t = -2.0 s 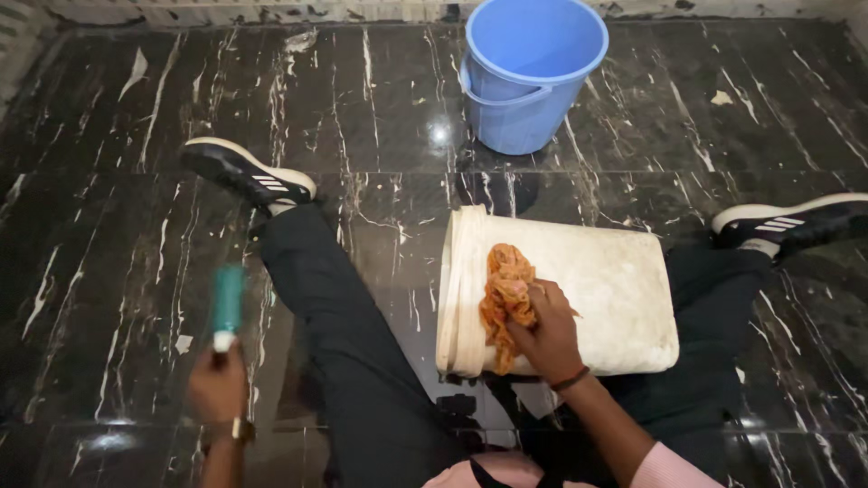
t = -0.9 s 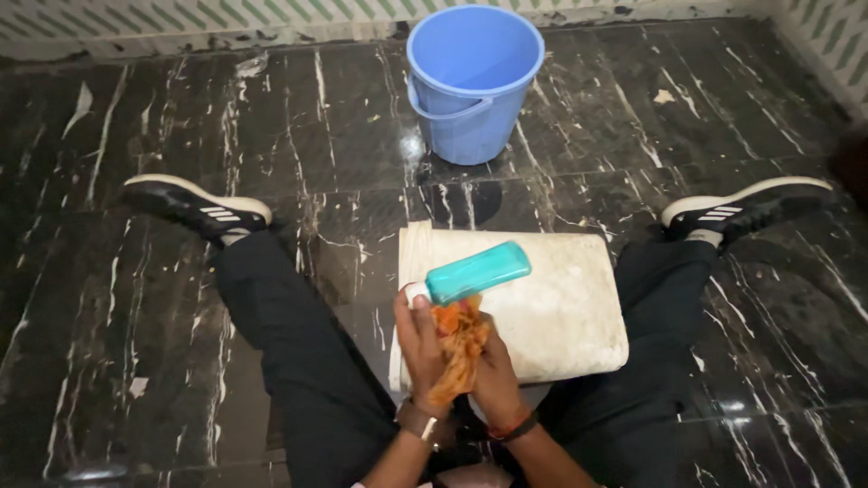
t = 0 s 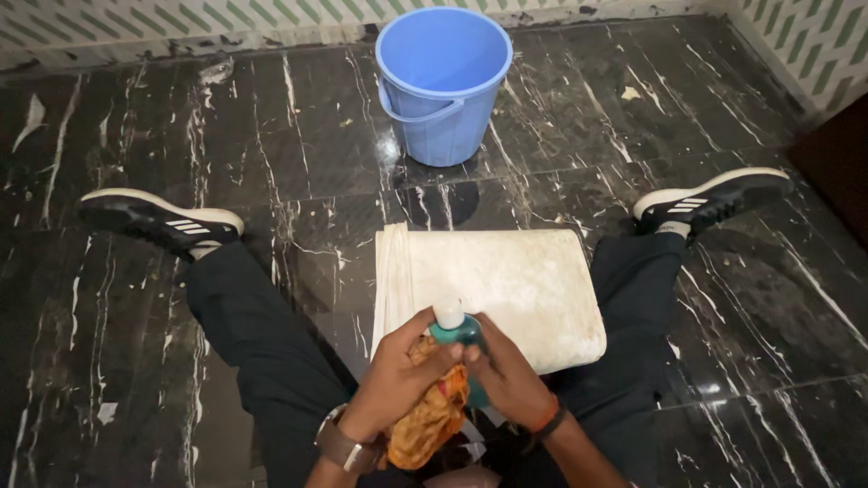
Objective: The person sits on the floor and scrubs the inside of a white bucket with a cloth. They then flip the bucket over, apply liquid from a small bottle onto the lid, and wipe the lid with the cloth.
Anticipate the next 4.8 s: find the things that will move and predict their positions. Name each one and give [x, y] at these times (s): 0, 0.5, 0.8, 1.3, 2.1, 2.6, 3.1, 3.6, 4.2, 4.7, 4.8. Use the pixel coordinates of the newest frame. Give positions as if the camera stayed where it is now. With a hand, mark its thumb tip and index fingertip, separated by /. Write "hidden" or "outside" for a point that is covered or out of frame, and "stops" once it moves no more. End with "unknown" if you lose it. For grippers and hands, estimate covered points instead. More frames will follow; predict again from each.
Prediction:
teal bottle with white cap: [458, 342] [456, 318] [464, 326] [507, 294] [515, 214] [511, 216] [576, 186] [576, 202] [552, 223] [589, 185] [596, 182]
orange cloth: [429, 412] [442, 385] [454, 411] [420, 357] [405, 337] [418, 338] [414, 334] [415, 336] [416, 336] [429, 354] [430, 358]
left hand: [458, 350]/[463, 317] [457, 323]/[452, 286] [465, 343]/[459, 304] [412, 294]/[399, 269] [401, 270]/[359, 239] [413, 270]/[369, 244] [410, 271]/[371, 250] [411, 270]/[369, 247] [412, 270]/[371, 246] [446, 289]/[433, 278] [456, 312]/[437, 277]
right hand: [462, 348]/[451, 323] [448, 286]/[435, 281] [475, 274]/[455, 271] [504, 325]/[512, 300] [507, 228]/[537, 188] [503, 231]/[522, 184] [560, 200]/[590, 159] [557, 206]/[596, 162] [546, 234]/[560, 178] [578, 200]/[621, 143] [583, 197]/[628, 142]

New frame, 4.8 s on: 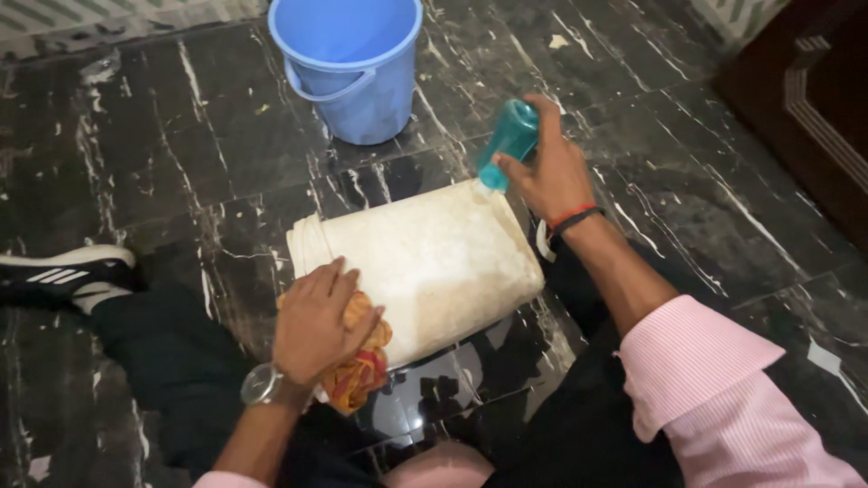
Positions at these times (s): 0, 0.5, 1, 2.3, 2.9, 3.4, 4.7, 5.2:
teal bottle with white cap: [507, 145] [502, 139] [499, 141] [494, 168] [488, 215] [421, 257] [391, 225] [399, 207]
orange cloth: [357, 359] [357, 307] [354, 314] [354, 314] [355, 314] [355, 314] [347, 307] [347, 285]
left hand: [379, 306]/[355, 271] [354, 270]/[347, 238] [349, 269]/[334, 249] [346, 270]/[333, 249] [346, 270]/[334, 249] [344, 270]/[332, 249] [359, 308]/[358, 282] [345, 270]/[339, 267]
right hand: [497, 163]/[533, 98] [490, 157]/[530, 106] [485, 157]/[520, 119] [483, 184]/[510, 141] [487, 237]/[494, 188] [422, 280]/[415, 232] [386, 251]/[390, 197] [391, 227]/[402, 187]

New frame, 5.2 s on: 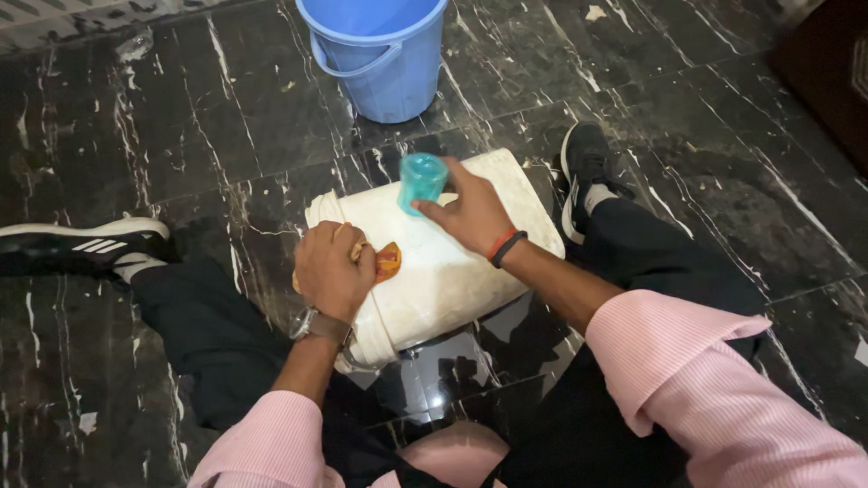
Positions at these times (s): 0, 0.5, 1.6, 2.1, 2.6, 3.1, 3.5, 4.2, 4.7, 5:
teal bottle with white cap: [422, 183] [401, 167] [486, 124] [494, 141] [516, 157] [473, 214] [403, 281] [415, 242] [470, 197] [547, 153]
orange cloth: [369, 262] [366, 264] [342, 252] stops
right hand: [413, 203]/[426, 162] [398, 192]/[405, 145] [474, 140]/[497, 110] [485, 157]/[513, 132] [503, 174]/[534, 147] [464, 238]/[482, 195] [401, 308]/[406, 256] [407, 269]/[420, 222] [464, 217]/[475, 187] [529, 168]/[548, 163]

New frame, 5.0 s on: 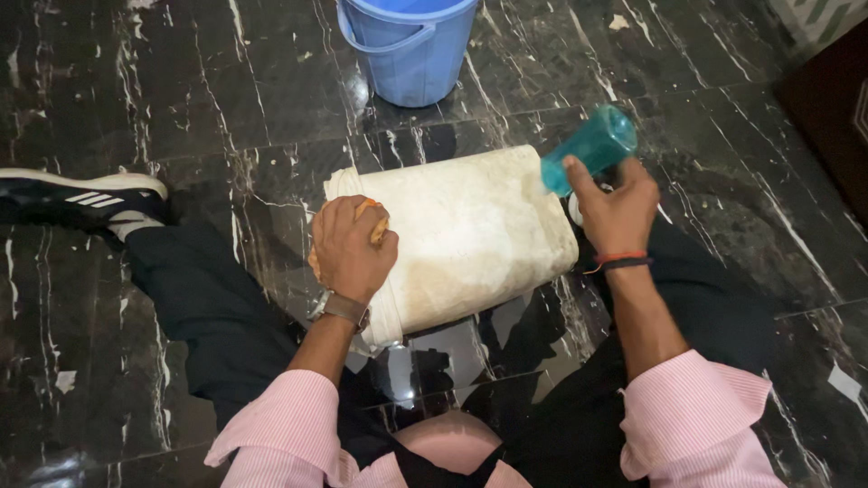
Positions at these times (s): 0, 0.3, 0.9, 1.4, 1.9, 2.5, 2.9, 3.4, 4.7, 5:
teal bottle with white cap: [587, 150] [594, 150] [561, 168] [508, 189] [527, 182] [516, 177] [509, 180] [537, 186] [505, 186] [499, 181]
orange cloth: [362, 228] [364, 229] [366, 231] [365, 228] [367, 227] [368, 225] [367, 225] [368, 226] [410, 239] [459, 244]
left hand: [387, 232]/[384, 219] [387, 234]/[386, 220] [387, 234]/[386, 220] [390, 232]/[389, 220] [391, 234]/[388, 220] [392, 231]/[390, 218] [392, 233]/[389, 218] [390, 233]/[388, 218] [445, 248]/[428, 190] [485, 222]/[465, 175]
right hand: [568, 163]/[586, 161] [576, 163]/[591, 161] [547, 179]/[573, 173] [494, 209]/[510, 179] [511, 201]/[531, 180] [501, 199]/[516, 171] [493, 204]/[508, 181] [535, 184]/[528, 190] [516, 185]/[499, 196] [518, 188]/[483, 199]

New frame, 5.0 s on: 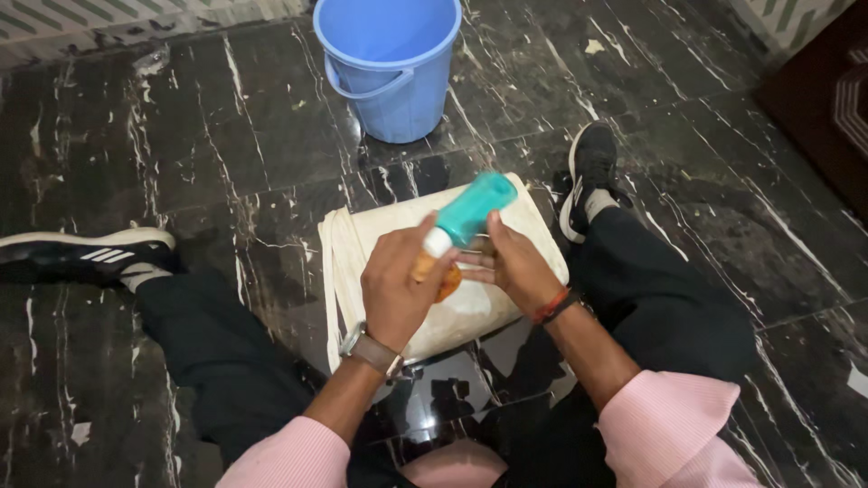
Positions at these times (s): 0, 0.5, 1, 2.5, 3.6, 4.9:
teal bottle with white cap: [471, 211] [468, 198] hidden hidden hidden [478, 364]
orange cloth: [434, 275] [464, 291] [563, 192] [410, 264] [411, 292] [472, 245]
white bucket: [441, 271] [441, 271] [441, 271] [443, 266] [429, 258] [432, 263]
left hand: [457, 253]/[434, 211] [431, 239]/[436, 232] [497, 374]/[502, 363] [359, 262]/[347, 249] [364, 259]/[316, 234] [364, 260]/[321, 233]
right hand: [490, 216]/[462, 228] [478, 285]/[468, 268] [580, 197]/[575, 185] [410, 314]/[401, 274] [396, 323]/[395, 301] [456, 251]/[461, 227]

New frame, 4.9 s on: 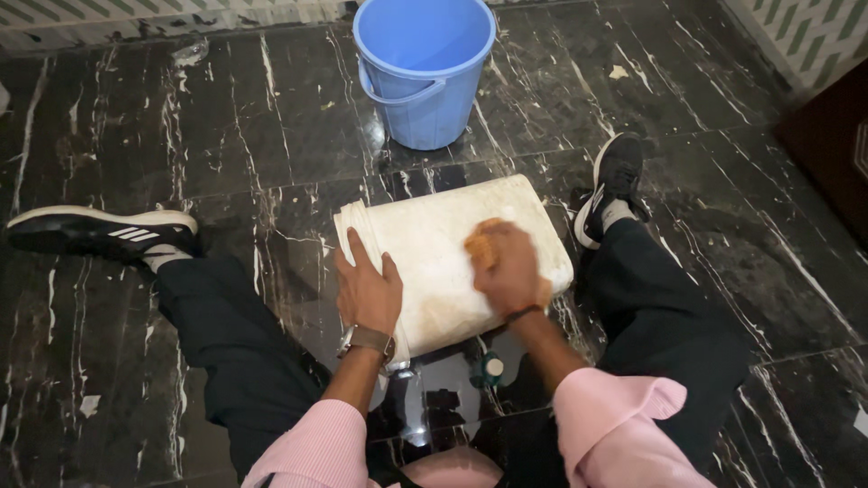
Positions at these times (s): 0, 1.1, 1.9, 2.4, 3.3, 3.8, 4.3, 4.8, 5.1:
orange cloth: [494, 252] [463, 254] [526, 244] [432, 292] [453, 268] [449, 246] [508, 228] [456, 245] [492, 229]
white bucket: [452, 267] [454, 263] [450, 268] [452, 264] [453, 266] [431, 260] stops
left hand: [388, 258]/[348, 229] [388, 258]/[350, 228] [388, 258]/[349, 228] [390, 256]/[350, 228] [391, 256]/[352, 229] [370, 252]/[327, 226] [366, 253]/[325, 226] stops
right hand: [477, 257]/[484, 234] [449, 270]/[450, 245] [502, 245]/[508, 229] [410, 321]/[412, 294] [439, 286]/[440, 261] [430, 264]/[437, 237] [491, 238]/[510, 220] [441, 255]/[439, 238] [473, 241]/[495, 222]

